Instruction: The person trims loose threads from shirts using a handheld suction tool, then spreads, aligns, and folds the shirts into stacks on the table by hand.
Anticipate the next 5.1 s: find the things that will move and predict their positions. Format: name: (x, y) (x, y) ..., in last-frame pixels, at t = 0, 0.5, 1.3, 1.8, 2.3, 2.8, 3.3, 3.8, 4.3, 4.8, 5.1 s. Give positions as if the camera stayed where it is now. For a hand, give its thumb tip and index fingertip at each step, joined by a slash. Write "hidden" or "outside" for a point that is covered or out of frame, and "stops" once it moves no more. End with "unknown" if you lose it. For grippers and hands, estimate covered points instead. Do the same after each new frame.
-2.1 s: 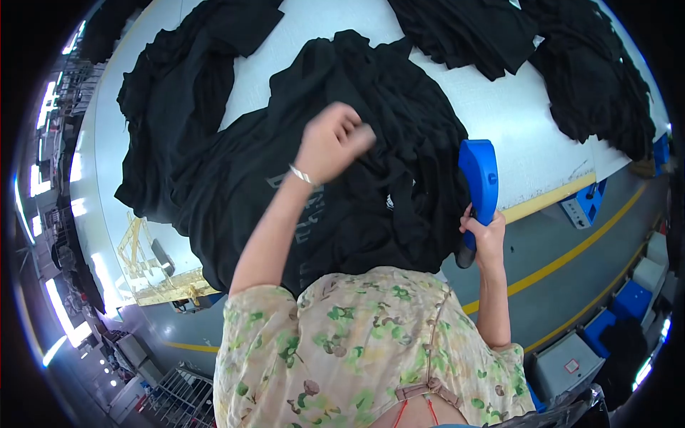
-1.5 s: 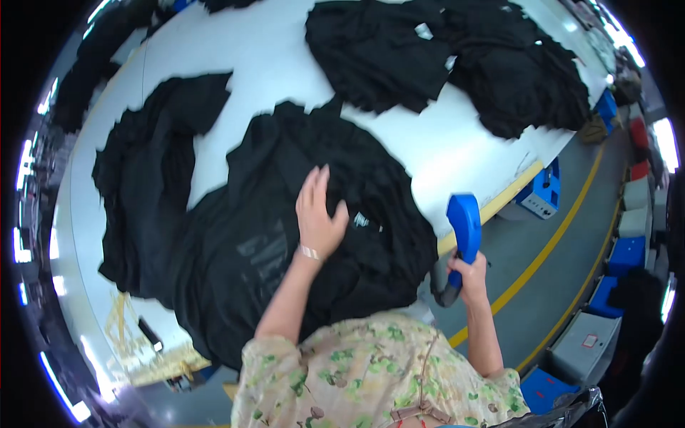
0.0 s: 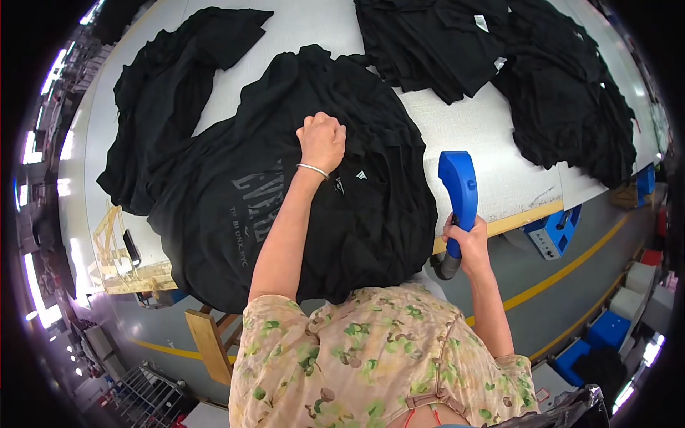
blue handheld suction trimmer: (461, 190) (454, 195) (423, 187) (392, 184) (387, 187) (386, 185) (432, 183) (441, 189) (442, 189) (426, 177) (398, 174)
stack of black Everlast T-shirts: (300, 187) (315, 178) (311, 174) (310, 174) (308, 175) (304, 178) (304, 178) (305, 179) (304, 183) stops
left hand: (342, 128)/(337, 131) (375, 151)/(378, 162) (366, 142)/(355, 150) (368, 139)/(363, 150) (368, 137)/(364, 146) (366, 134)/(365, 143) (353, 164)/(351, 157) (332, 155)/(338, 133) (358, 139)/(372, 144) (373, 159)/(368, 169) (369, 164)/(363, 175)
right hand: (446, 228)/(449, 224) (437, 229)/(440, 224) (417, 228)/(421, 220) (400, 223)/(406, 214) (402, 222)/(407, 212) (401, 221)/(406, 209) (423, 219)/(430, 216) (429, 224)/(434, 220) (428, 223)/(434, 219) (422, 217)/(427, 210) (410, 214)/(414, 206)

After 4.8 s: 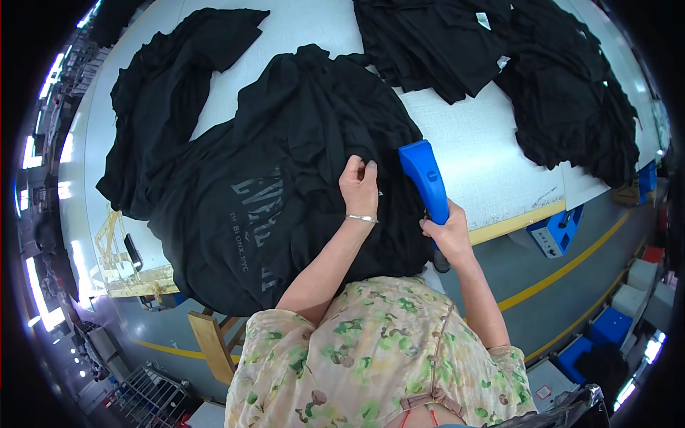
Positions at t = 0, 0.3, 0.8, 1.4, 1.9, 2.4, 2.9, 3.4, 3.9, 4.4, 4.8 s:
blue handheld suction trimmer: (428, 181) (399, 179) (430, 175) (429, 193) (434, 193) (435, 188) (434, 176) (415, 154) (384, 171) (439, 177) (535, 222)
stack of black Everlast T-shirts: (302, 187) (298, 187) (290, 189) (295, 191) (298, 192) (294, 188) (292, 185) (295, 181) (294, 181) (291, 184) (319, 194)
left hand: (374, 163)/(368, 173) (369, 168)/(363, 179) (364, 196)/(371, 183) (336, 192)/(327, 191) (335, 147)/(336, 161) (350, 125)/(357, 119) (352, 120)/(341, 125) (360, 126)/(340, 141) (345, 115)/(339, 130) (311, 153)/(320, 160) (392, 171)/(391, 144)
right hand: (424, 222)/(429, 215) (412, 219)/(416, 211) (422, 217)/(426, 210) (419, 232)/(423, 227) (425, 233)/(430, 228) (427, 227)/(431, 222) (426, 220)/(432, 213) (408, 204)/(412, 194) (393, 213)/(396, 202) (428, 218)/(432, 214) (513, 243)/(514, 239)

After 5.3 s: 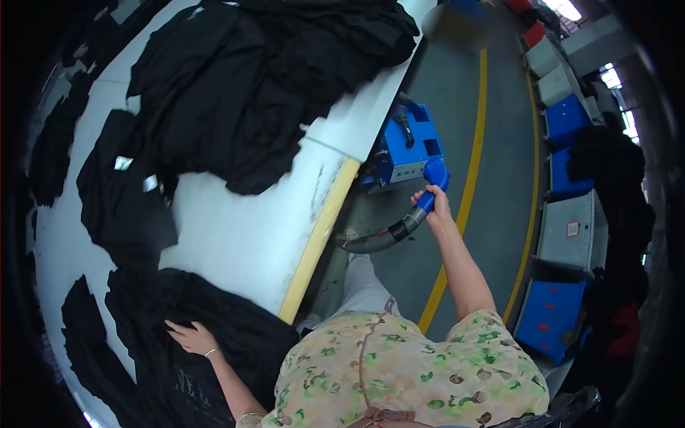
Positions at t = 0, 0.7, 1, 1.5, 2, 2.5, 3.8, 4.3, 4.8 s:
blue handheld suction trimmer: (432, 184) (429, 156) (429, 153) hidden hidden hidden hidden hidden hidden
left hand: (189, 322)/(165, 321) (192, 310)/(182, 315) (197, 304)/(171, 307) (159, 291)/(140, 308) outside unknown
right hand: (427, 186)/(425, 188) (426, 152)/(423, 157) (431, 147)/(421, 153) (321, 228)/(325, 238) unknown

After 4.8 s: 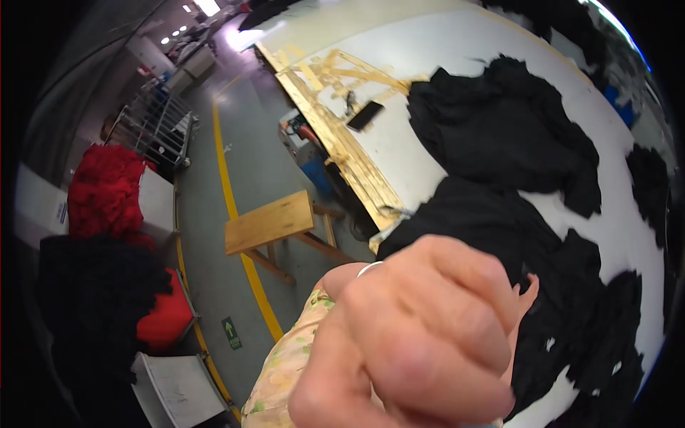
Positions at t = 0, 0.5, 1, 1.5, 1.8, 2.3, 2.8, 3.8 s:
stack of black Everlast T-shirts: (503, 241) (490, 298) (474, 294) (481, 293) (487, 295) (490, 297) (494, 302) (483, 302)
left hand: (429, 415)/(438, 385) (457, 266)/(452, 251) (416, 325)/(416, 312) (465, 281)/(477, 264) (463, 262)/(472, 241) stops
right hand: (518, 284)/(531, 276) (535, 327)/(550, 323) (533, 291)/(545, 281) (515, 279)/(531, 264) (528, 320)/(542, 315) (531, 317)/(544, 312) (583, 384)/(594, 379) (534, 330)/(550, 320)

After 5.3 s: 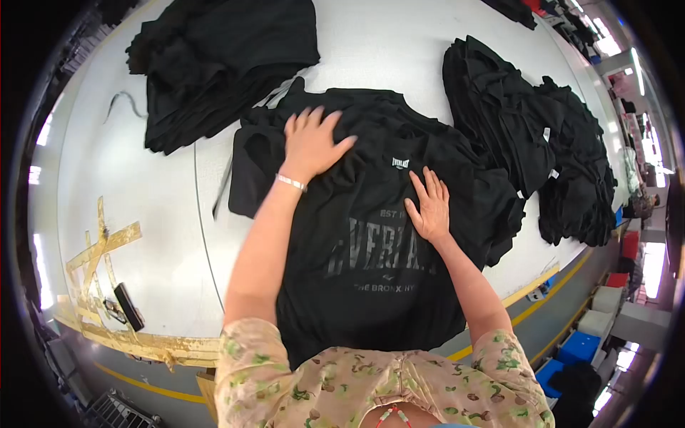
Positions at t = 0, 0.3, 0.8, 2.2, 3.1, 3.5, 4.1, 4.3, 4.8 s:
stack of black Everlast T-shirts: (375, 225) (365, 229) (352, 252) (375, 221) (361, 231) stops
pile of inside-out black T-shirts: (225, 59) (225, 59) (225, 59) (225, 59) (255, 6) (273, 35) (261, 25) stops
black T-shirt: hidden hidden hidden hidden outside (293, 20) (317, 46) (336, 104) (455, 157)
left hand: (344, 136)/(330, 113) (316, 197)/(293, 180) (292, 235)/(267, 218) (313, 182)/(301, 181) (268, 18)/(260, 5) (285, 58)/(276, 62) (372, 105)/(368, 105) (230, 370)/(229, 366) (450, 192)/(447, 172)
right hand: (407, 200)/(414, 172) (404, 202)/(407, 177) (405, 238)/(407, 216) (470, 164)/(476, 156) (307, 30)/(297, 21) (328, 66)/(320, 61) (333, 72)/(333, 54) (376, 77)/(378, 64) (495, 229)/(496, 217)

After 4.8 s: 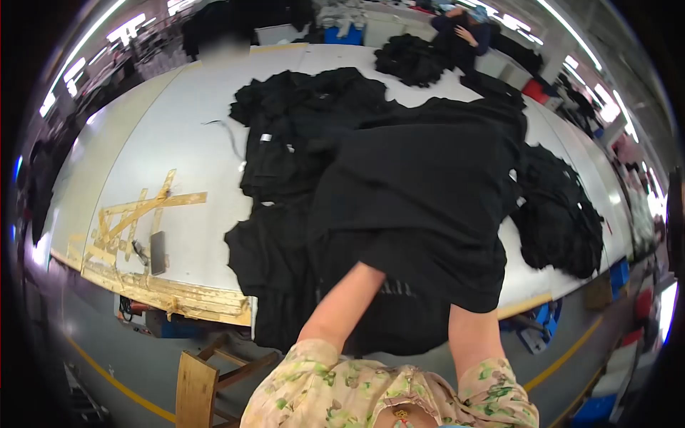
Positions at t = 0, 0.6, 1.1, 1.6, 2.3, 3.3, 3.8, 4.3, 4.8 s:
black T-shirt: (417, 198) (473, 393) (420, 377) (369, 291) (328, 271) (328, 271) (328, 271) (328, 271) hidden
black T-shirt: hidden hidden hidden (344, 146) (330, 130) (457, 214) (488, 399) (404, 397) (358, 264)
left hand: (404, 207)/(404, 200) (479, 319)/(481, 309) (385, 381)/(385, 379) (181, 247)/(184, 240) (332, 165)/(332, 164) (421, 215)/(418, 209) (489, 324)/(485, 311) (296, 372)/(293, 355) (249, 209)/(247, 204)
right hand: (469, 262)/(471, 255) (533, 381)/(535, 377) (475, 414)/(472, 412) (524, 228)/(520, 222) (356, 189)/(358, 183) (460, 263)/(459, 255) (538, 361)/(540, 355) (496, 401)/(496, 396) (436, 204)/(439, 203)

